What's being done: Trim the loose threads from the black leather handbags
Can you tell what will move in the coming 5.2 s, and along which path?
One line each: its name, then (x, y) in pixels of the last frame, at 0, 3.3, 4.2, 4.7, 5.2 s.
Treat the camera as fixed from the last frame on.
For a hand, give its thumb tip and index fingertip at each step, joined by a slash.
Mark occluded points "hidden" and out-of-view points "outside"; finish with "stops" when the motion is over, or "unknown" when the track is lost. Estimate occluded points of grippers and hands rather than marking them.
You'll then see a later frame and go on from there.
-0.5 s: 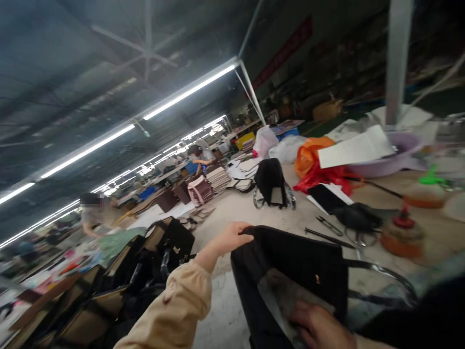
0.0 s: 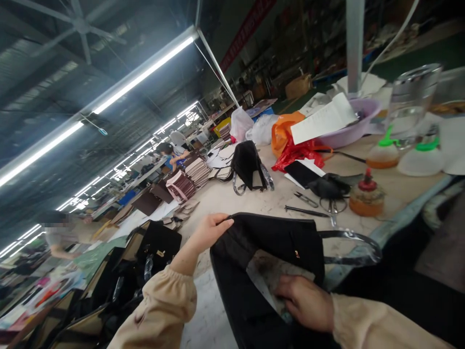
black leather handbag with plastic-wrapped handles: (267, 276) (248, 326) (268, 298) (262, 293) (262, 293)
left hand: (234, 222)/(235, 228) (232, 232)/(237, 233) (239, 231)/(249, 220) (240, 231)/(254, 224) (238, 234)/(253, 224)
right hand: (292, 303)/(282, 307) outside/(293, 314) (255, 262)/(247, 249) (243, 225)/(240, 227) (245, 225)/(243, 231)

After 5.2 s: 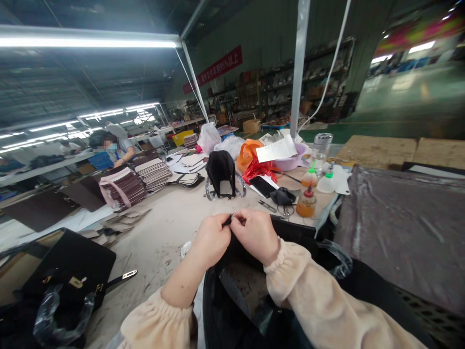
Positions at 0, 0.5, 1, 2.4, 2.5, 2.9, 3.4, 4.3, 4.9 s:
left hand: (227, 228)/(241, 218) (230, 226)/(243, 222) (229, 226)/(242, 218) (230, 225)/(243, 222) (230, 225)/(244, 220) (231, 225)/(236, 213) (231, 221)/(233, 224) (224, 229)/(235, 222) (236, 217)/(236, 221)
right hand: (236, 218)/(232, 224) (241, 224)/(237, 228) (238, 222)/(235, 222) (241, 222)/(239, 225) (242, 223)/(240, 226) (244, 237)/(236, 228) (239, 239)/(234, 239) (236, 227)/(231, 228) (236, 228)/(235, 229)

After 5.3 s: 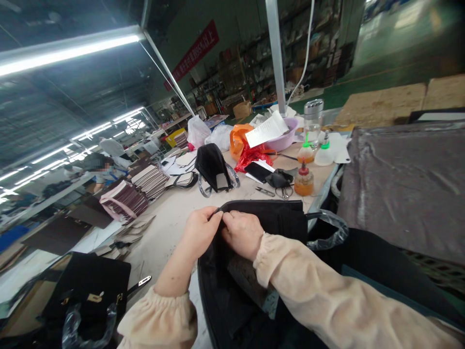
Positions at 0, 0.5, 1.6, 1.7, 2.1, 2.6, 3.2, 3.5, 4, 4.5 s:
left hand: (223, 213)/(225, 220) (221, 216)/(224, 219) (219, 222)/(217, 228) (219, 221)/(217, 228) (220, 222)/(217, 229) (220, 216)/(225, 217) (219, 216)/(224, 220) (222, 214)/(224, 217) (218, 211)/(216, 225) (218, 210)/(211, 224)
right hand: (227, 226)/(225, 223) (230, 227)/(229, 228) (223, 214)/(219, 213) (224, 214)/(219, 213) (225, 214)/(220, 213) (231, 221)/(219, 202) (230, 217)/(222, 202) (241, 221)/(236, 193) (236, 214)/(234, 199) (226, 207)/(237, 210)

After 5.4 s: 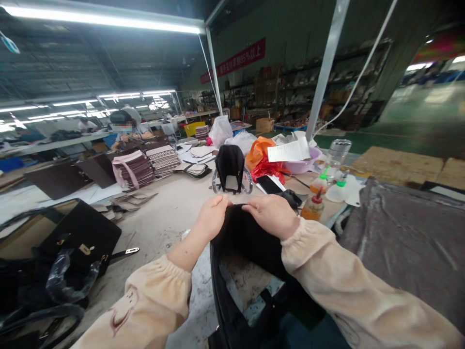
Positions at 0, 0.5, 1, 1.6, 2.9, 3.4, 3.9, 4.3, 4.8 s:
left hand: (228, 197)/(231, 210) (236, 210)/(239, 203) (247, 215)/(240, 215) (249, 211)/(250, 213) (249, 209)/(241, 217) (249, 208)/(240, 216) (248, 209)/(238, 216) (249, 208)/(237, 216) (244, 206)/(232, 212)
right hand: (245, 205)/(252, 212) (270, 223)/(267, 206) (288, 231)/(283, 220) (287, 228)/(286, 222) (263, 213)/(267, 221) (258, 224)/(268, 219) (254, 215)/(269, 227) (257, 215)/(269, 226) (283, 223)/(284, 220)

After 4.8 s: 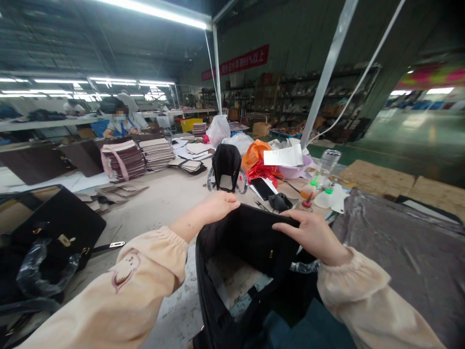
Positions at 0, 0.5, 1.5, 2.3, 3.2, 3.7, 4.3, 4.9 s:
left hand: (239, 205)/(227, 210) (228, 200)/(220, 215) (238, 208)/(237, 209) (238, 209)/(235, 211) (235, 208)/(233, 212) (234, 209)/(233, 212) (238, 212)/(237, 216) (241, 209)/(235, 218)
right hand: (275, 223)/(276, 221) (267, 212)/(267, 199) (270, 220)/(272, 201) (270, 220)/(270, 206) (268, 222)/(270, 207) (244, 226)/(254, 212) (247, 215)/(257, 219) (244, 219)/(249, 214)

